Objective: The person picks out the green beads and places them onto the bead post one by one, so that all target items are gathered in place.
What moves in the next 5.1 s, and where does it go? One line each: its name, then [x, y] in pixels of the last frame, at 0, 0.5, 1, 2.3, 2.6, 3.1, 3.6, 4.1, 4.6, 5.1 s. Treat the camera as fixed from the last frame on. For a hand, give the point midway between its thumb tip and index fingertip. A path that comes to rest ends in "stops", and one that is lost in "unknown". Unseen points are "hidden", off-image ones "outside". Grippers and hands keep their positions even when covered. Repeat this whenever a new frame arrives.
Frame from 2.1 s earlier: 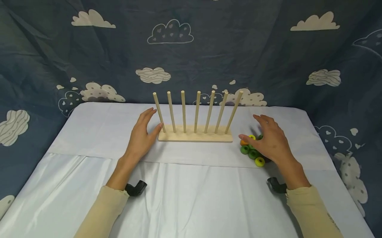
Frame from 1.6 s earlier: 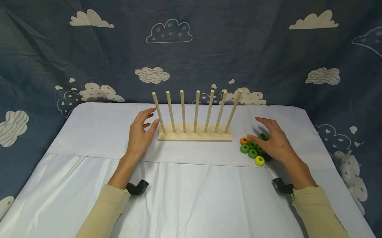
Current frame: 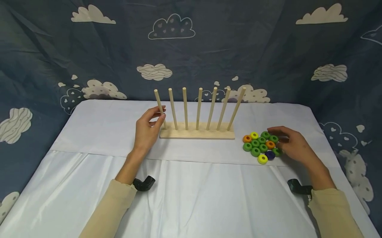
green wooden bead: [274, 139] [274, 138] [275, 134] [266, 122] [262, 121] [260, 118] [255, 117] [248, 119] [242, 118] [235, 116]
right hand: [276, 137] [276, 137] [277, 131] [269, 121] [265, 120] [264, 118] [259, 118] [253, 119] [246, 118] [240, 116]

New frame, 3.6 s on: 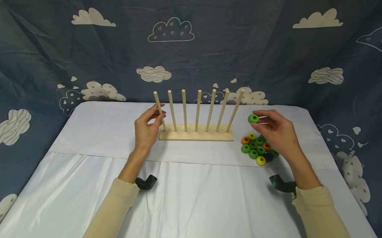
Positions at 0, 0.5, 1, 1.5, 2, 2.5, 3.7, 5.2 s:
green wooden bead: [254, 119] [246, 120] [240, 119] [234, 118] [229, 118] [220, 118] [204, 116] [190, 101]
right hand: [257, 120] [251, 121] [245, 120] [238, 118] [235, 118] [226, 119] [209, 117] [195, 103]

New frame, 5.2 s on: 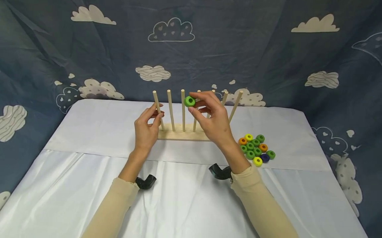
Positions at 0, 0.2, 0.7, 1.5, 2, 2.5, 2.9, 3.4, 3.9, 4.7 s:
green wooden bead: [190, 101] [192, 98] [195, 95] [196, 89] [199, 91] [198, 98] [195, 130] stops
right hand: [194, 103] [197, 100] [199, 96] [200, 91] [204, 92] [203, 95] [204, 97] [207, 100] [215, 104] [227, 110]

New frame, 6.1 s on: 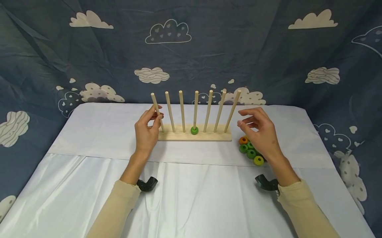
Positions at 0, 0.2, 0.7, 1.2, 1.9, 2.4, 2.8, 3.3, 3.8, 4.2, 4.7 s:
right hand: [243, 118] [244, 119] [250, 122] [256, 125] [263, 127] [266, 129] [266, 131] [265, 136] [266, 135] [265, 138] [264, 134]

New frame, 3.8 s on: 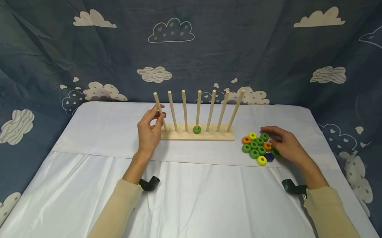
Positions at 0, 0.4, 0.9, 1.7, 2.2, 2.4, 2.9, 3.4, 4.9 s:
green wooden bead: [264, 137] [264, 138] [264, 136] [262, 129] [259, 128] [258, 128] [254, 128] [249, 128] [240, 122]
right hand: [269, 135] [268, 138] [267, 134] [265, 129] [263, 128] [262, 127] [258, 127] [253, 128] [243, 122]

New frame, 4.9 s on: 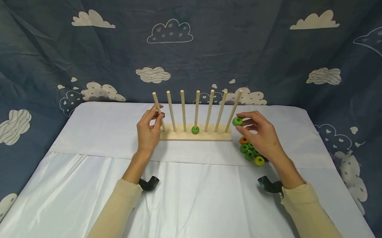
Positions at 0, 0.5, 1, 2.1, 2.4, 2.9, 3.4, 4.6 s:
green wooden bead: [238, 122] [233, 120] [228, 117] [219, 112] [216, 110] [213, 108] [208, 106] [200, 95]
right hand: [241, 122] [238, 121] [234, 119] [226, 113] [223, 113] [219, 110] [215, 108] [207, 98]

